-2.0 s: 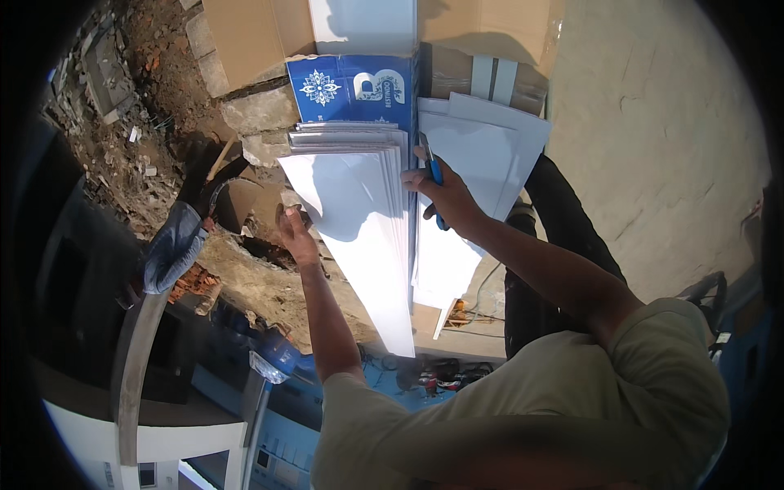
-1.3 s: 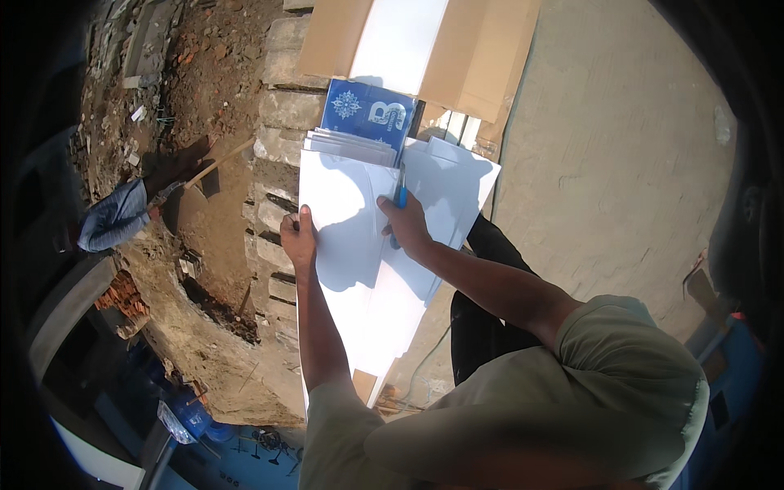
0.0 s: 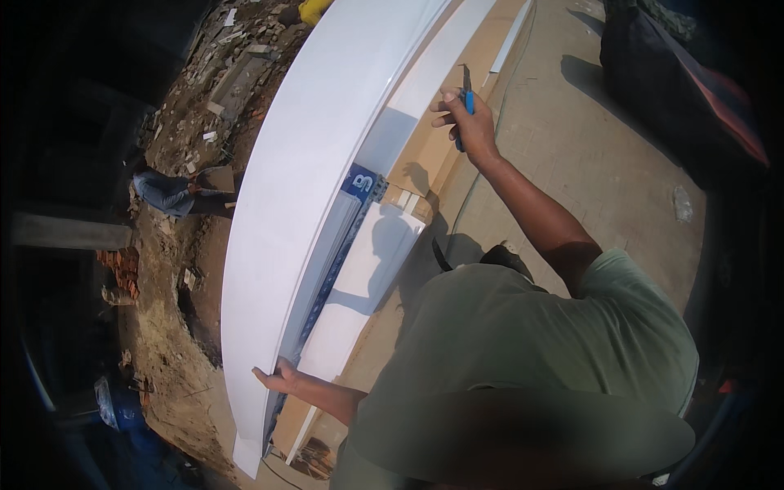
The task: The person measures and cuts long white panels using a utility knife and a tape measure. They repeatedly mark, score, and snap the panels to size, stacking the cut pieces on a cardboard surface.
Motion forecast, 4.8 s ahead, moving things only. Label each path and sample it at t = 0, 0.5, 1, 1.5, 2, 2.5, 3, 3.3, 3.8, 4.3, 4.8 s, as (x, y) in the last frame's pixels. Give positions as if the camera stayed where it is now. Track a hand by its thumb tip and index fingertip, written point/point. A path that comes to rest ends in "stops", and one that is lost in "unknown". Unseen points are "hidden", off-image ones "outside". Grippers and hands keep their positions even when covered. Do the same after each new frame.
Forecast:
blue utility knife: (468, 103) (542, 8) outside outside outside outside outside outside outside outside outside
long white panel: (294, 184) (242, 148) (350, 7) outside outside outside outside outside outside outside outside
left hand: (250, 369)/(251, 358) (239, 255)/(237, 246) (293, 114)/(292, 119) (361, 45)/(346, 56) (411, 24)/(396, 39) outside outside outside outside (454, 52)/(457, 57) unknown
right hand: (445, 93)/(443, 92) (513, 3)/outside outside outside outside outside outside outside outside outside outside

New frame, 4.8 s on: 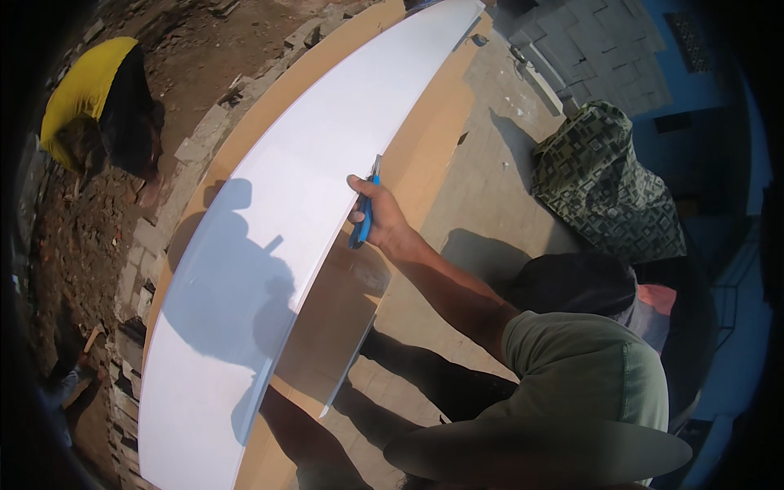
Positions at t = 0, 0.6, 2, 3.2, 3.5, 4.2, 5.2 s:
blue utility knife: (366, 206) (370, 192) (375, 196) (201, 385) (201, 383) (259, 399) (291, 384)
long white panel: (300, 190) (297, 184) (276, 234) (235, 318) (231, 321) (232, 318) (243, 300)
long white panel: (212, 439) (212, 439) (212, 439) (212, 439) (212, 439) (212, 439) (200, 450)
right hand: (351, 177)/(351, 181) (359, 161)/(355, 165) (354, 186)/(360, 175) (207, 392)/(198, 379) (209, 392)/(200, 378) (258, 401)/(250, 387) (289, 397)/(290, 391)

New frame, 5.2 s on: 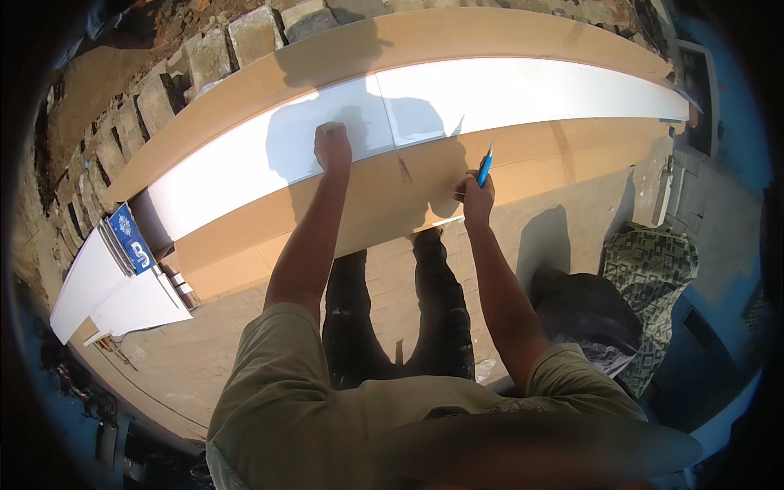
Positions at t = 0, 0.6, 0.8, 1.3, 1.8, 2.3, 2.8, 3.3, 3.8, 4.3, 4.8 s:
blue utility knife: (485, 168) (496, 127) (503, 129) (562, 146) (632, 138) (613, 132) (571, 117) (553, 159) (603, 208) hidden hidden
long white panel: (557, 89) (551, 89) (551, 87) (610, 98) (629, 89) (625, 94) (577, 84) (582, 106) (649, 146) (546, 431) outside
left hand: (338, 125)/(338, 128) (332, 146)/(338, 152) (324, 153)/(333, 146) (354, 160)/(372, 149) (430, 217)/(440, 204) (453, 92)/(415, 59) (432, 104)/(413, 83) (429, 107)/(402, 117) (484, 209)/(453, 174) unknown
right hand: (468, 176)/(467, 173) (492, 119)/(487, 119) (501, 121)/(495, 121) (555, 136)/(553, 140) (628, 137)/(631, 122) (614, 135)/(616, 127) (568, 116)/(573, 110) (552, 156)/(554, 156) (593, 204)/(594, 194) (662, 228)/(644, 203) (583, 361)/(599, 322)

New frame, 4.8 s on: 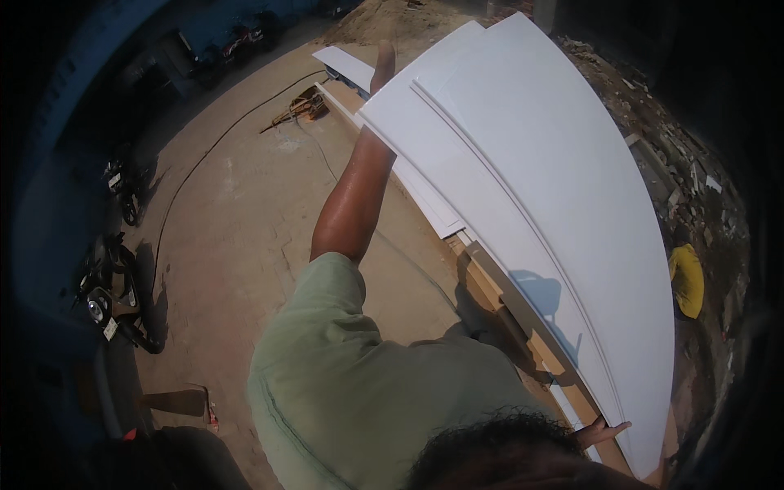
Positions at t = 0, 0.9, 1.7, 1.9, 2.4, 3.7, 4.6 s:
blue utility knife: hidden hidden hidden hidden (388, 112) (354, 110) (260, 182)
long white panel: (570, 208) (434, 114) (340, 110) (358, 98) (384, 93) (390, 88) (405, 96)
left hand: (393, 59)/(452, 66) (393, 100)/(401, 108) (275, 62)/(279, 66) (304, 56)/(310, 60) (347, 68)/(351, 72) (356, 76)/(355, 82) (400, 111)/(400, 112)
right hand: (624, 419)/(629, 416) (496, 212)/(496, 213) (450, 186)/(450, 186) (446, 157)/(448, 161) (398, 103)/(401, 107) (341, 110)/(350, 112) (260, 180)/(259, 179)

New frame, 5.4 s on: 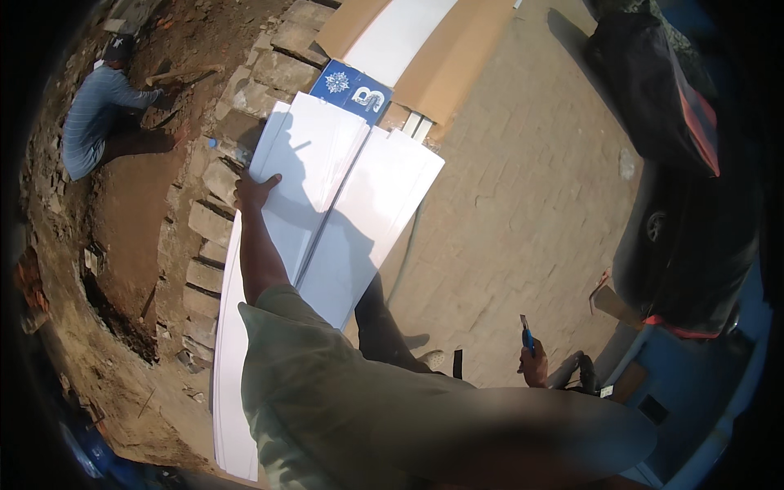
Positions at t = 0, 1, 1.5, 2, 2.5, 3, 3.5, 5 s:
blue utility knife: (528, 337) (588, 255) (605, 225) (616, 117) outside outside outside outside
long white panel: (276, 251) (322, 176) stops
long white panel: (398, 34) (398, 34) (398, 34) (398, 34) (398, 34) (411, 12) (414, 11) outside
left hand: (277, 180)/(247, 171) (444, 223)/(426, 212) (497, 108)/(480, 108) (495, 59)/(488, 65) (477, 31)/(468, 41) (604, 93)/(601, 106) (583, 66)/(577, 74) outside
right hand: (525, 348)/(527, 340) (538, 337)/(538, 331) (599, 232)/(596, 232) (612, 115)/(608, 118) (558, 1)/(553, 2) outside outside outside

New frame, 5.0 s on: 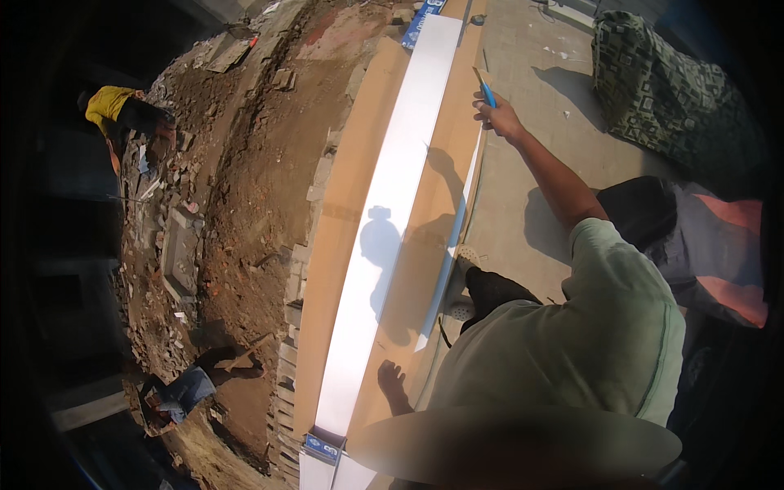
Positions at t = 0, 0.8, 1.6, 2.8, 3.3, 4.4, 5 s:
blue utility knife: (488, 94) (579, 252) (632, 133) outside outside outside (486, 16)
long white panel: (386, 208) (386, 208) (386, 208) (425, 68) (432, 78) (444, 16) (442, 17)
long cardboard box: (426, 227) (426, 227) (426, 227) (426, 227) (421, 18) (460, 32) (460, 32)
left hand: (392, 363)/(391, 360) (407, 324)/(407, 323) (500, 155)/(500, 163) (441, 73)/(446, 76) (442, 83)/(446, 80) (458, 14)/(465, 17) (474, 22)/(476, 28)
right hand: (481, 108)/(480, 100) (575, 262)/(575, 256) (628, 138)/(626, 139) outside outside outside (480, 14)/(484, 16)

